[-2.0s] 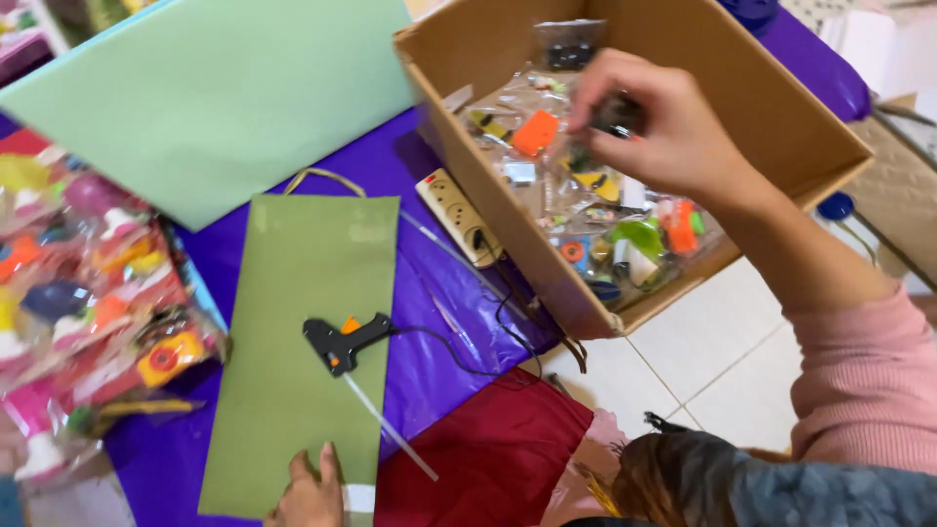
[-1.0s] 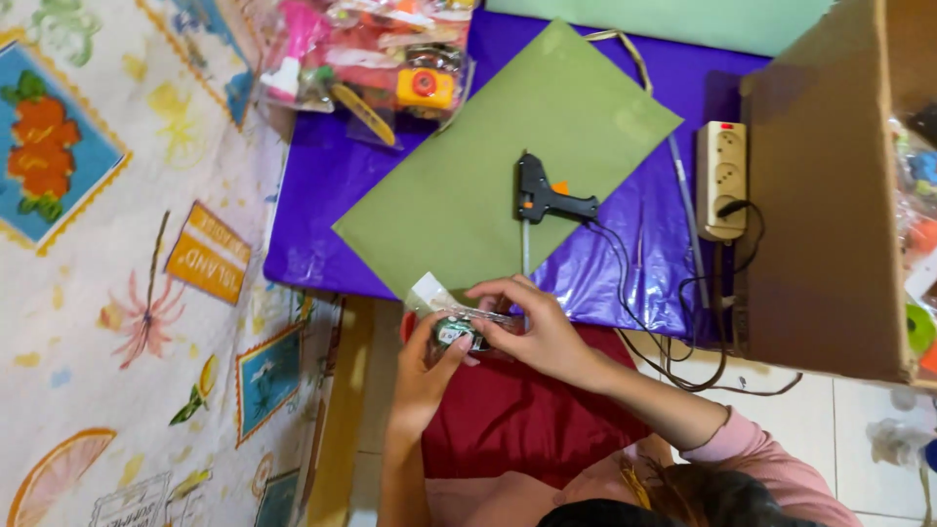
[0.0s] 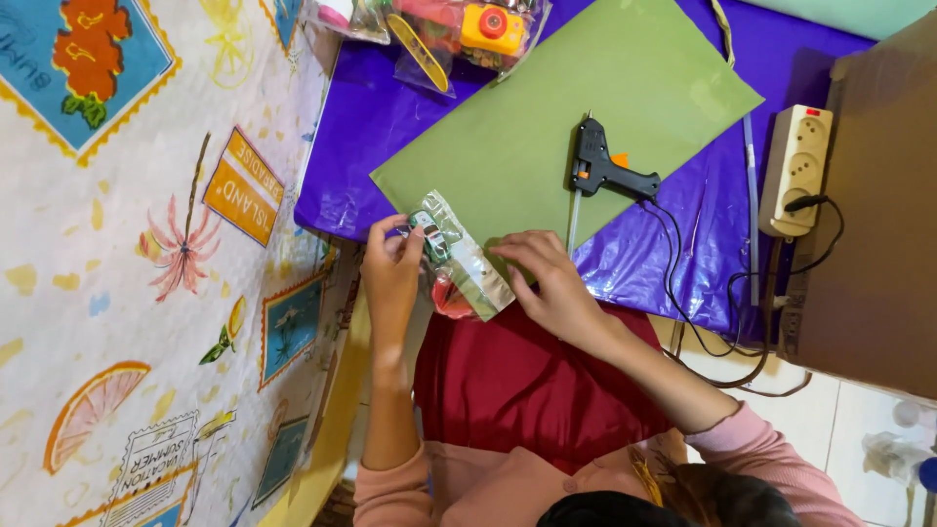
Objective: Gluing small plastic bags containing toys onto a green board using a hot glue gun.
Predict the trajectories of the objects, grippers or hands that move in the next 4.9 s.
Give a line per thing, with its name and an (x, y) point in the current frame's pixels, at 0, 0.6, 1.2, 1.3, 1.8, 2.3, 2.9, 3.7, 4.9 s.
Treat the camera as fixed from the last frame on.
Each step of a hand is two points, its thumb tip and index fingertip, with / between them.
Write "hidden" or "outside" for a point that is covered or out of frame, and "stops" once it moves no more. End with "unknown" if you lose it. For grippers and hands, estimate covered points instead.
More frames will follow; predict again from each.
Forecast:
black hot glue gun with glue stick: (603, 164) (603, 164) (603, 164) (603, 164) (597, 152) (592, 155) (486, 185) (461, 187) (468, 186)
left hand: (420, 228)/(408, 219) (418, 224)/(407, 200) (462, 239)/(445, 208) (461, 239)/(444, 208) (465, 241)/(443, 206) (464, 241)/(440, 206) (459, 243)/(427, 204) stops
right hand: (511, 266)/(491, 249) (489, 280)/(469, 248) (611, 205)/(592, 154) (635, 204)/(634, 143) (620, 192)/(619, 144) (602, 196)/(599, 161) (486, 212)/(495, 231) (463, 211)/(476, 232) (470, 213)/(479, 234)

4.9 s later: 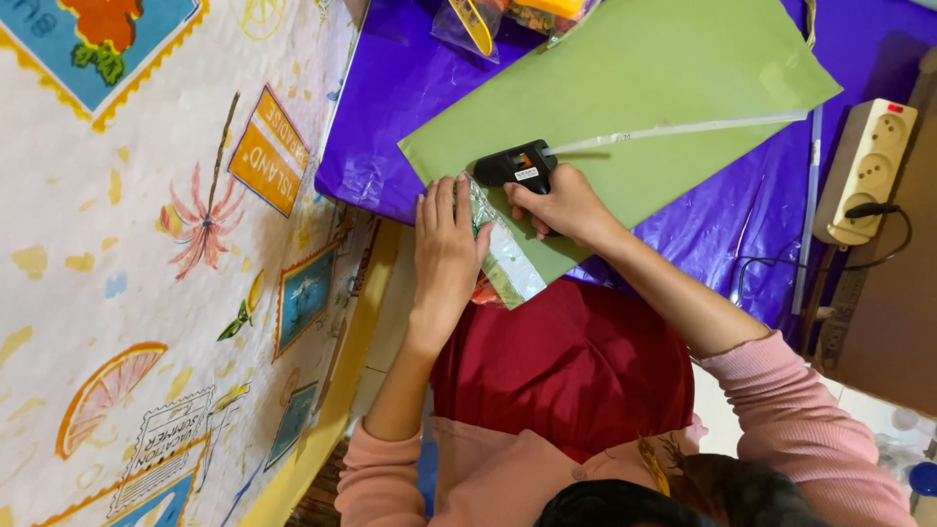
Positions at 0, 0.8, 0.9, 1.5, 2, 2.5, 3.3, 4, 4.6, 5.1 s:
right hand: (508, 195)/(515, 218) (506, 194)/(522, 220) (505, 195)/(524, 221) (506, 197)/(530, 223) stops

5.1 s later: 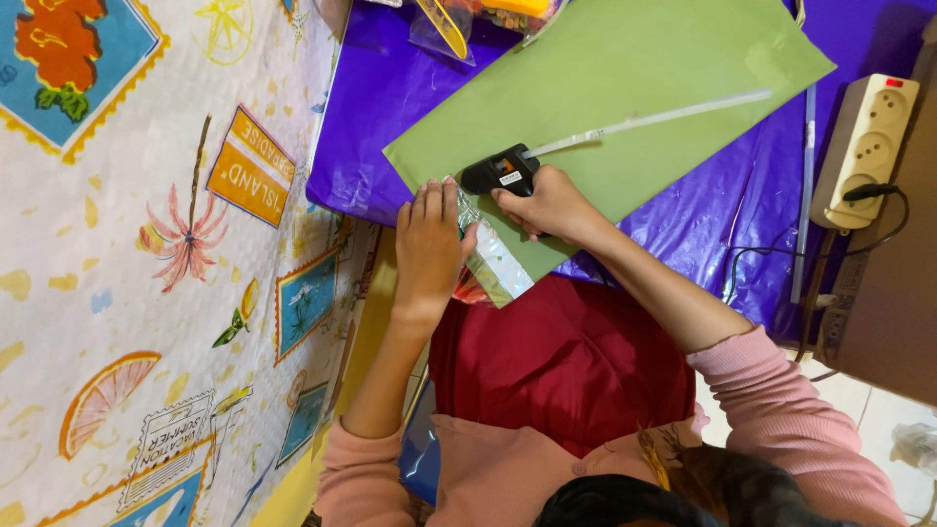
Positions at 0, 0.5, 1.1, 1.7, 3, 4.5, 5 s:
right hand: (495, 202)/(514, 223) (489, 199)/(507, 223) (483, 189)/(495, 211) (487, 189)/(501, 206) (491, 197)/(508, 213) (496, 200)/(511, 217) (497, 201)/(513, 219)

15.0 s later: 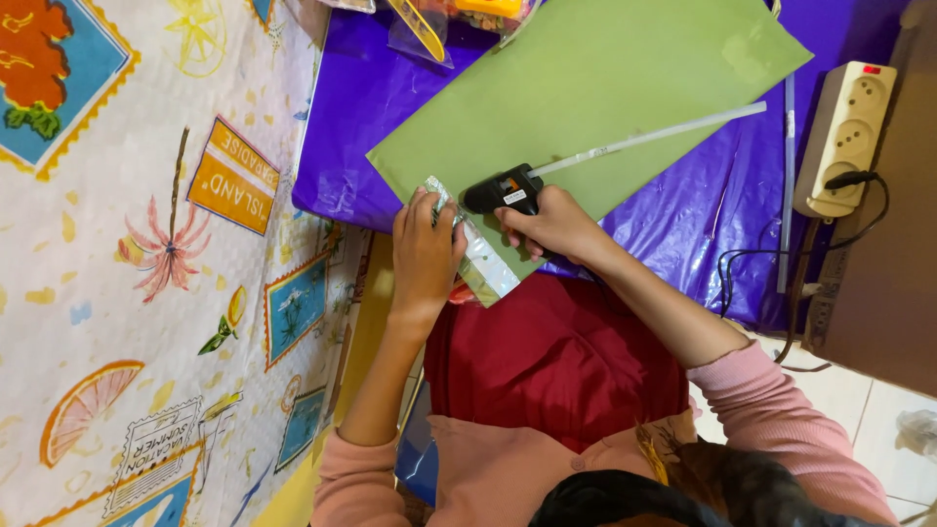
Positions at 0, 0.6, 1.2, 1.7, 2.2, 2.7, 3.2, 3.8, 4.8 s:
right hand: (497, 219)/(508, 240) (497, 218)/(506, 237) (488, 215)/(506, 242) (494, 225)/(518, 249) (498, 231)/(523, 253) (499, 230)/(522, 253) (500, 234)/(521, 256) (501, 233)/(525, 256) (500, 236)/(526, 263)

